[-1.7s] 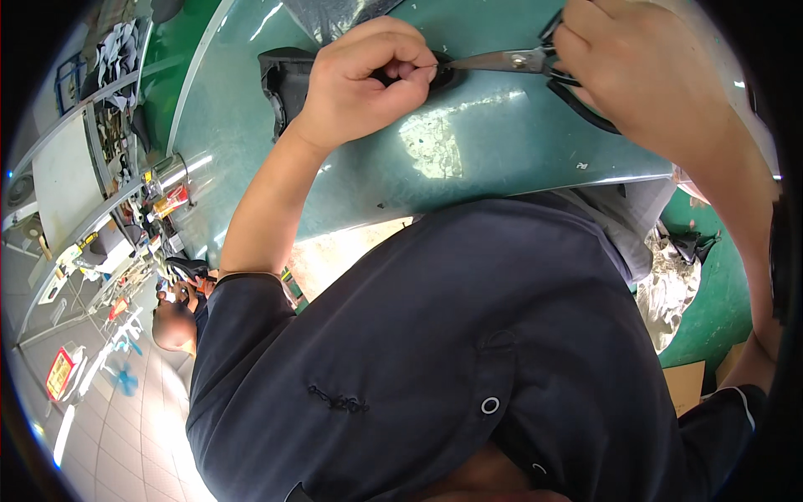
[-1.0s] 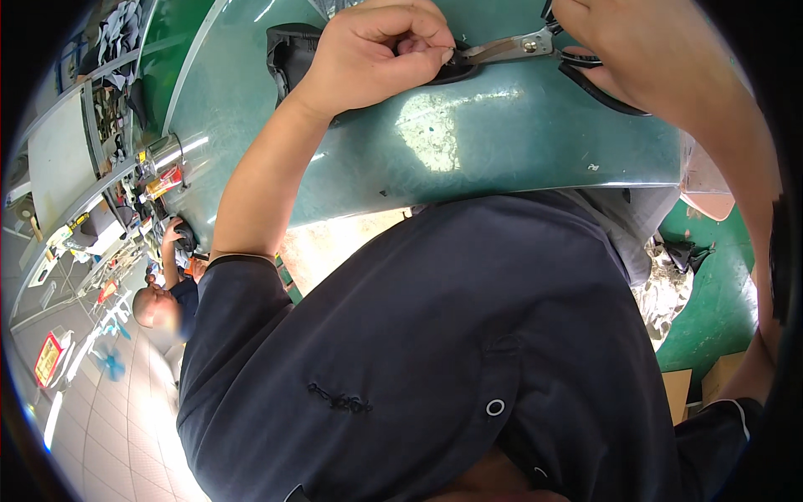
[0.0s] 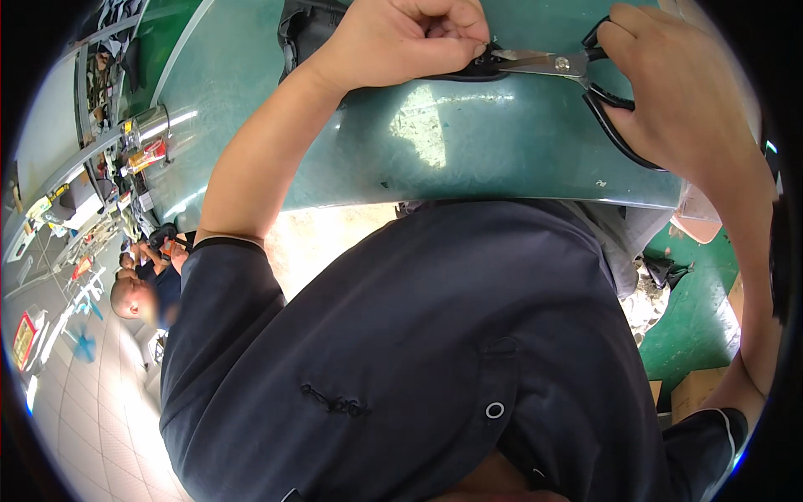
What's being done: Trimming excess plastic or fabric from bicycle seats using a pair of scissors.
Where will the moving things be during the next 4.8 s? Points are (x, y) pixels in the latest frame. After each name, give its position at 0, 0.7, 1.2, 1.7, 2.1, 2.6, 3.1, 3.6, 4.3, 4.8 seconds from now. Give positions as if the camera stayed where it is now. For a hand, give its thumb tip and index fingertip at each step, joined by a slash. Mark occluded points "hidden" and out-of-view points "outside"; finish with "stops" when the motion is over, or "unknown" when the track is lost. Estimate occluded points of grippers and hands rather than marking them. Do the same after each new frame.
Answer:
black-handled scissors: (562, 64) (585, 68) (554, 67) (693, 42) hidden hidden hidden hidden (672, 67) (620, 91)
black bicycle saddle: (320, 35) (398, 49) (393, 58) (393, 58) (364, 56) hidden hidden hidden hidden hidden
left hand: (467, 52)/(478, 47) (437, 16)/(438, 13) (439, 2)/(442, 2) (394, 211)/(406, 184) (432, 94)/(444, 32) unknown
right hand: (616, 115)/(639, 81) (633, 119)/(646, 86) (601, 96)/(615, 75) (685, 63)/(711, 64) unknown

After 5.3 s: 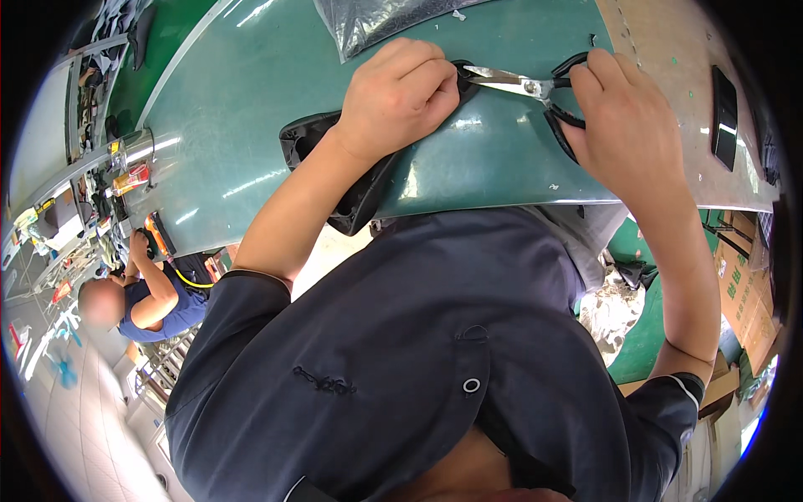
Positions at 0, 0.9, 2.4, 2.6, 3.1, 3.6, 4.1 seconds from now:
black-handled scissors: (532, 87) (589, 78) (537, 92) (550, 89) (530, 84) (633, 77) (669, 93)
small scrap of seat cover: hidden hidden hidden hidden hidden (413, 65) (336, 16)
left hand: (446, 78)/(447, 74) (457, 82)/(459, 68) (443, 96)/(444, 89) (442, 97)/(443, 92) (440, 95)/(438, 89) (391, 56)/(392, 59) (356, 40)/(338, 10)
right hand: (574, 117)/(584, 90) (610, 105)/(630, 92) (577, 101)/(585, 85) (583, 93)/(595, 79) (561, 96)/(572, 78) (647, 92)/(662, 82) (669, 59)/(676, 52)

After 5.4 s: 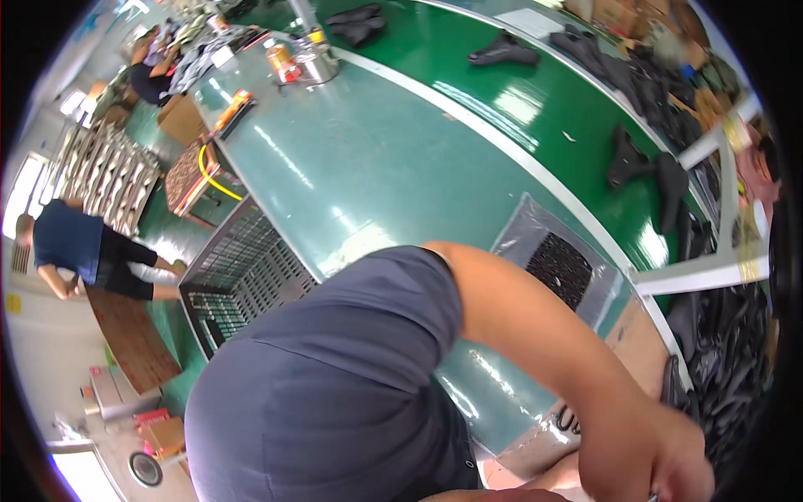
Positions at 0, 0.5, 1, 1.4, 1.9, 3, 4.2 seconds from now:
black-handled scissors: (567, 417) (567, 417) (567, 417) (567, 417) (567, 417) (578, 419) (529, 432)
black bicycle saddle: (504, 53) (504, 53) (504, 53) (504, 53) (533, 71) (458, 340) (490, 374)
right hand: (590, 433)/(601, 445) (597, 410)/(612, 417) (589, 417)/(605, 421) (556, 412)/(575, 409) (557, 416)/(577, 415) (571, 426)/(580, 421) (515, 431)/(537, 426)

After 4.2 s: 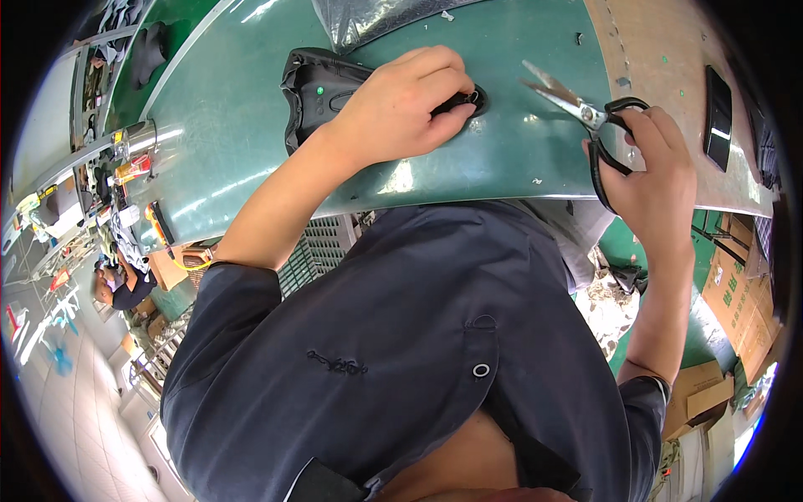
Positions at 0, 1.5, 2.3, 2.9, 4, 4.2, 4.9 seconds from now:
black-handled scissors: (587, 114) (559, 105) (564, 112) (545, 106) (583, 100) (555, 96) (570, 107)
black bicycle saddle: (358, 95) (354, 107) (368, 101) (361, 102) (345, 110) stops
left hand: (463, 106)/(470, 92) (464, 99)/(466, 92) (463, 103)/(463, 95) (459, 106)/(463, 97) (447, 105)/(448, 98) (446, 105)/(448, 98) (433, 107)/(435, 101)
right hand: (600, 145)/(618, 115) (596, 121)/(610, 107) (603, 136)/(617, 113) (581, 121)/(589, 90) (599, 118)/(610, 96) (583, 121)/(591, 95) (581, 123)/(595, 112)

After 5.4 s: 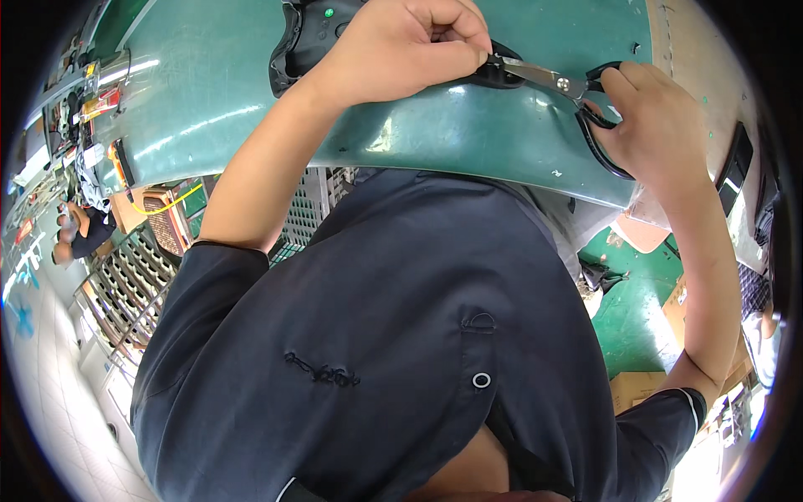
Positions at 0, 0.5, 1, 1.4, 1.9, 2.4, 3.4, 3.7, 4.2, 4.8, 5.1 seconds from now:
black-handled scissors: (563, 84) (612, 99) (567, 134) (565, 119) (546, 140) (539, 138) (569, 134) (581, 137) (559, 116) (579, 103) (603, 106)
black bicycle saddle: (351, 40) (363, 36) (363, 36) (353, 42) (351, 38) (338, 38) (338, 33) (348, 31) (341, 44) (326, 29) (319, 28)
left hand: (468, 60)/(475, 59) (382, 116)/(379, 111) (387, 175)/(391, 159) (465, 91)/(463, 77) (442, 99)/(440, 91) (439, 99)/(431, 89) (447, 95)/(464, 79) (449, 93)/(478, 76) (447, 90)/(468, 75) (466, 101)/(480, 82) (464, 113)/(474, 95)
right hand: (594, 103)/(615, 93) (632, 122)/(646, 106) (578, 162)/(588, 194) (574, 138)/(584, 183) (563, 155)/(571, 210) (529, 176)/(563, 198) (555, 179)/(572, 188) (561, 179)/(591, 191) (555, 157)/(614, 182) (564, 138)/(639, 165) (586, 158)/(638, 167)

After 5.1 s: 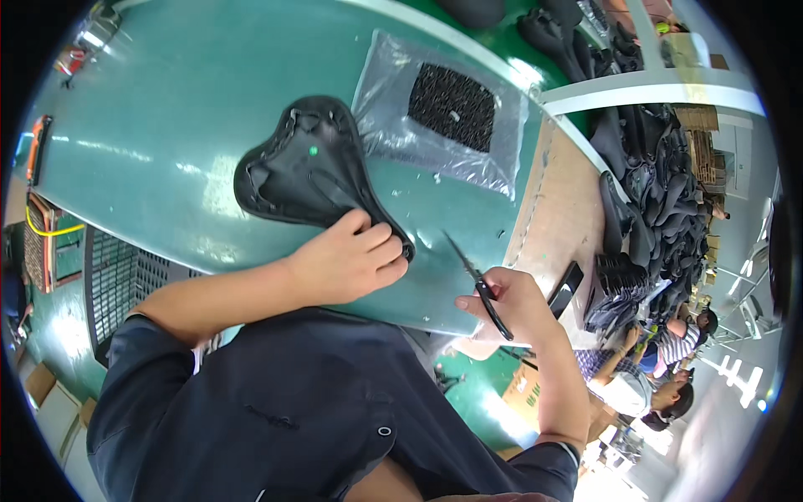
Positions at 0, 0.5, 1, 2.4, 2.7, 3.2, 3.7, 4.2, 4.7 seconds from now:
black-handled scissors: (476, 275) (536, 204) (536, 205) (536, 205) (536, 205) (536, 205) (536, 205) (536, 205) (531, 216)
black bicycle saddle: (320, 178) (326, 171) (608, 1) hidden hidden hidden hidden hidden hidden
black bicycle saddle: (474, 10) (474, 10) (474, 10) (467, 15) (474, 1) outside outside hidden hidden
black bicycle saddle: hidden outside outside outside outside outside outside (532, 68) (361, 208)
left hand: (382, 271)/(392, 259) (377, 252)/(418, 235) (555, 43)/(578, 66) (456, 33)/(480, 61) (460, 14)/(479, 33) outside outside (457, 20)/(470, 64) (387, 268)/(390, 272)
right hand: (456, 306)/(490, 307) (522, 233)/(536, 223) (518, 235)/(527, 229) (522, 232)/(529, 227) (523, 235)/(528, 229) (521, 235)/(528, 229) (519, 236)/(527, 231) (520, 232)/(529, 229) (520, 238)/(535, 228)

